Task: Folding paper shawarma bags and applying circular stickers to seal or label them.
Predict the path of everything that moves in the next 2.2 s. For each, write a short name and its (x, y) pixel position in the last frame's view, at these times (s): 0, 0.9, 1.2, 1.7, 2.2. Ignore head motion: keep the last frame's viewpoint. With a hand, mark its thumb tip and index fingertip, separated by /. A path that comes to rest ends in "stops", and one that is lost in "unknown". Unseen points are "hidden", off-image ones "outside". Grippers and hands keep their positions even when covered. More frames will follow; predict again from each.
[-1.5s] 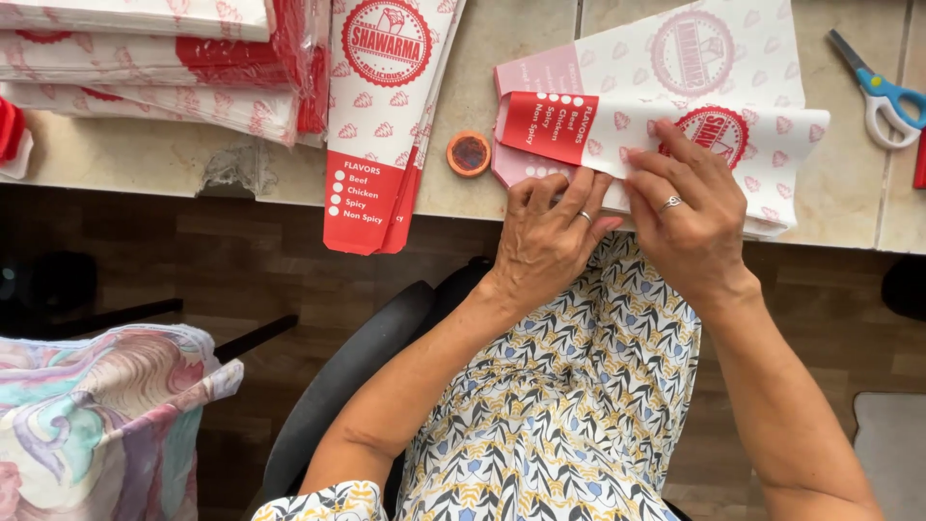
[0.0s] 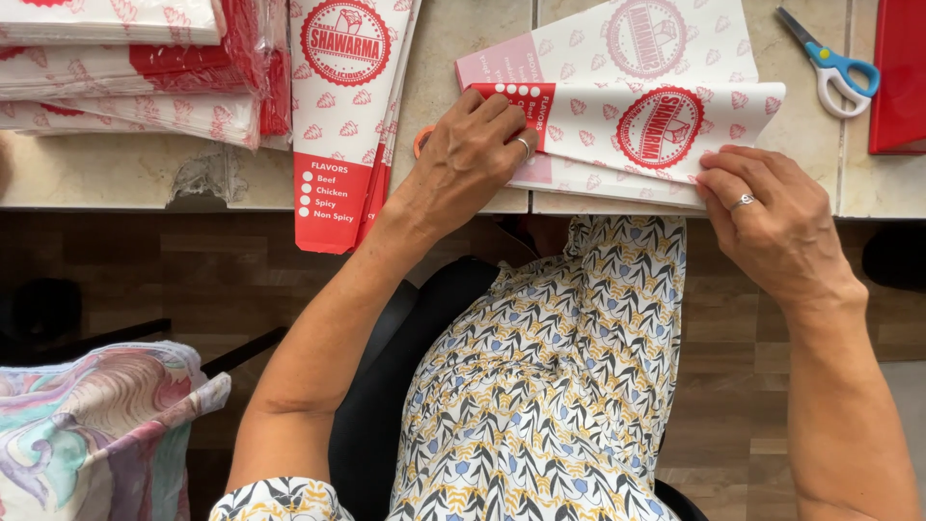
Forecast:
left hand: (506, 121)/(510, 149) (534, 145)/(542, 151) (548, 152)/(553, 153) (616, 231)/(609, 155) (599, 187)/(604, 165)
right hand: (701, 175)/(706, 175) (714, 184)/(718, 191) (714, 181)/(720, 187) (721, 196)/(683, 188) (445, 159)/(409, 156)

